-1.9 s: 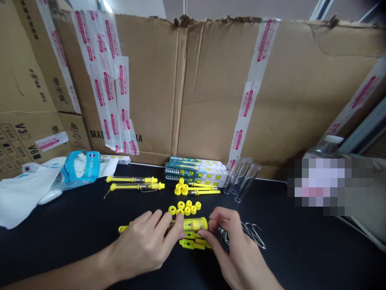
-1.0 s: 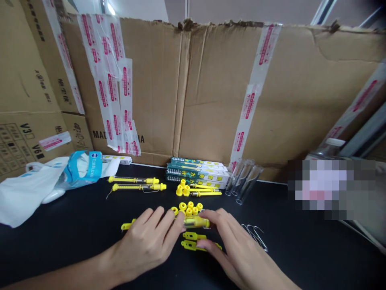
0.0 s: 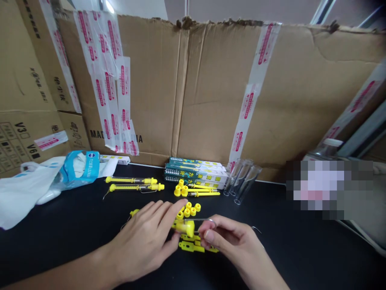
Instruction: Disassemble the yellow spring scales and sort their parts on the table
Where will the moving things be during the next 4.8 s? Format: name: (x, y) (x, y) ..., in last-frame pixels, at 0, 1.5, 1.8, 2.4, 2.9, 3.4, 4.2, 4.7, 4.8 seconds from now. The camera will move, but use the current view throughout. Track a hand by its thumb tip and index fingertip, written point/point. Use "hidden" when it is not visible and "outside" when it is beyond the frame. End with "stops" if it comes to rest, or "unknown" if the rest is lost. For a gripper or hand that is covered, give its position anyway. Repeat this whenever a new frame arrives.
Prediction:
yellow spring scale (rod with spring and hook): (163, 222) (155, 263) (146, 267) (161, 238) hidden hidden (167, 231) (139, 237) (144, 244)
bent metal wire handle: (202, 224) (185, 208) (181, 207) (183, 219) (184, 230) (185, 228) (187, 211) (186, 222) (185, 225)
yellow flanged end cap: (188, 228) (178, 228) (175, 224) (178, 234) (184, 237) (182, 231) (177, 223) (179, 227) (181, 235)
clear plastic tube: (166, 222) (155, 263) (146, 267) hidden hidden hidden hidden hidden hidden
left hand: (175, 227)/(186, 203) (189, 241)/(184, 228) (185, 227)/(181, 220) (186, 238)/(187, 239) (181, 232)/(171, 261) (177, 231)/(172, 248) (179, 226)/(174, 236) (177, 234)/(174, 237) (175, 241)/(173, 244)
right hand: (202, 230)/(201, 235) (192, 207)/(189, 219) (195, 219)/(189, 204) (187, 252)/(171, 228) (186, 244)/(192, 255) (185, 243)/(182, 242) (191, 232)/(182, 221) (195, 234)/(178, 216) (193, 237)/(178, 218)

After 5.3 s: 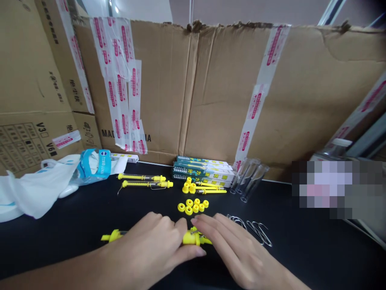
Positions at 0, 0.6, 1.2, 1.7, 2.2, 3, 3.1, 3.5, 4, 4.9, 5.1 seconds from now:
yellow spring scale (rod with spring and hook): (151, 238) (147, 229) (148, 227) (147, 221) (146, 216) (142, 218) (143, 218) (145, 221) (146, 216) (134, 224) (133, 209)
bent metal wire handle: (197, 231) (195, 239) (193, 233) hidden hidden hidden (190, 235) (195, 243) (212, 224) (245, 186) (232, 200)
yellow flanged end cap: (192, 238) (184, 240) (186, 235) (185, 231) (185, 224) (186, 237) (188, 238) (192, 241) (189, 238) (172, 244) (174, 220)
clear plastic tube: (151, 238) (147, 229) (148, 227) (147, 221) (146, 216) (139, 217) (139, 217) (143, 219) (144, 214) (131, 222) (133, 209)
left hand: (195, 250)/(183, 238) (201, 256)/(170, 242) (191, 242)/(170, 236) (187, 232)/(167, 231) (185, 225)/(167, 228) (175, 232)/(169, 234) (176, 236)/(171, 236) (187, 245)/(174, 243) (179, 238)/(172, 239) (174, 233)/(164, 238) (176, 212)/(163, 219)
right hand: (218, 243)/(196, 225) (205, 244)/(193, 228) (204, 237)/(196, 234) (203, 232)/(197, 237) (197, 228)/(201, 245) (189, 242)/(181, 214) (187, 245)/(181, 222) (188, 252)/(190, 237) (190, 244)/(202, 255) (224, 193)/(261, 204) (219, 200)/(248, 207)

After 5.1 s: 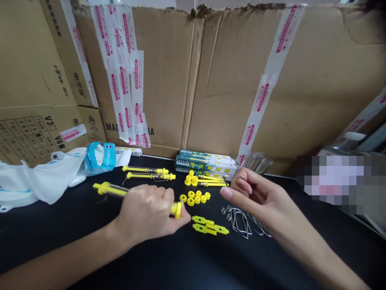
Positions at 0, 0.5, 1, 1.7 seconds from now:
yellow spring scale (rod with spring and hook): (138, 198) (142, 202) (145, 202) (146, 203)
bent metal wire handle: (232, 190) (241, 196) (249, 226) (251, 223)
clear plastic tube: (138, 198) (142, 202) (145, 202) (146, 203)
left hand: (178, 201)/(166, 208) (176, 207)/(164, 212) stops
right hand: (219, 191)/(248, 198) (243, 192)/(239, 199) (252, 216)/(254, 232) (276, 176)/(235, 178)

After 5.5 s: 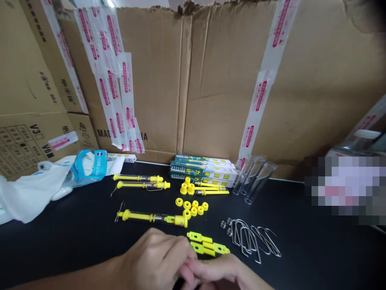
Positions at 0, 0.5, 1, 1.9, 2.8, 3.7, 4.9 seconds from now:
yellow spring scale (rod with spring and hook): (153, 217) (153, 217) (155, 218) (169, 232) (164, 228) (160, 230) (156, 224)
yellow flanged end cap: (182, 221) (182, 221) (181, 221) (202, 240) (229, 255) (235, 252) (254, 240)
clear plastic tube: (154, 217) (154, 217) (156, 218) (170, 231) (167, 228) (163, 230) (161, 224)
small metal coil spring: hidden hidden hidden hidden hidden (203, 238) (220, 228)
left hand: (191, 259)/(191, 275) (172, 273)/(176, 277) (177, 229)/(174, 207) (188, 243)/(192, 232) (180, 233)/(188, 229) (185, 243)/(190, 228) (181, 231)/(185, 223)

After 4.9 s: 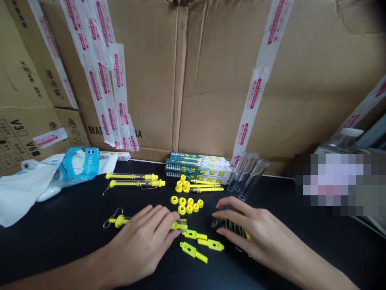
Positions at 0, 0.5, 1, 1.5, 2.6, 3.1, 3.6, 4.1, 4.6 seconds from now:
yellow spring scale (rod with spring and hook): (150, 223) (149, 224) (148, 223) (148, 224) (152, 219) (165, 203) (194, 217) (185, 228) (186, 232)
yellow flanged end cap: (248, 235) (236, 210) (226, 206) (208, 202) (169, 184) stops
clear plastic tube: (156, 223) (154, 224) (154, 223) (153, 224) (155, 219) (164, 203) (195, 217) (189, 231) (195, 238)
left hand: (176, 229)/(180, 221) (176, 230)/(181, 223) (176, 231)/(180, 223) (174, 231)/(179, 226) (170, 228)/(177, 220) (171, 221)/(162, 189) (169, 218)/(174, 200) (161, 202)/(152, 227) (158, 206)/(164, 218)
right hand: (221, 228)/(212, 219) (223, 209)/(213, 197) (221, 207)/(213, 192) (209, 204)/(205, 196) (174, 203)/(171, 198) (200, 213)/(192, 212) (220, 223)/(210, 226) (216, 234)/(215, 262) (222, 246)/(216, 257)

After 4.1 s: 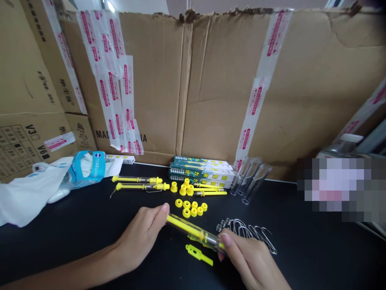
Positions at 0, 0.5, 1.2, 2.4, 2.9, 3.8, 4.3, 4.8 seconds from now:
yellow spring scale (rod with spring and hook): (192, 230) (192, 234) (174, 187) (178, 187) (185, 192) (208, 231) (212, 231) (207, 241)
clear plastic tube: (196, 233) (202, 240) (277, 180) (264, 186) (260, 186) stops
left hand: (168, 204)/(159, 229) (165, 208)/(169, 221) (163, 188)/(157, 205) (171, 194)/(171, 204) (174, 202)/(174, 212) (189, 244)/(194, 230) (189, 235)/(192, 221) (192, 232)/(194, 224)
right hand: (223, 236)/(222, 265) (228, 247)/(223, 259) (299, 183)/(320, 171) (252, 200)/(257, 196) (249, 203)/(257, 199) (222, 235)/(210, 232) (221, 238)/(209, 238) (217, 250)/(200, 230)

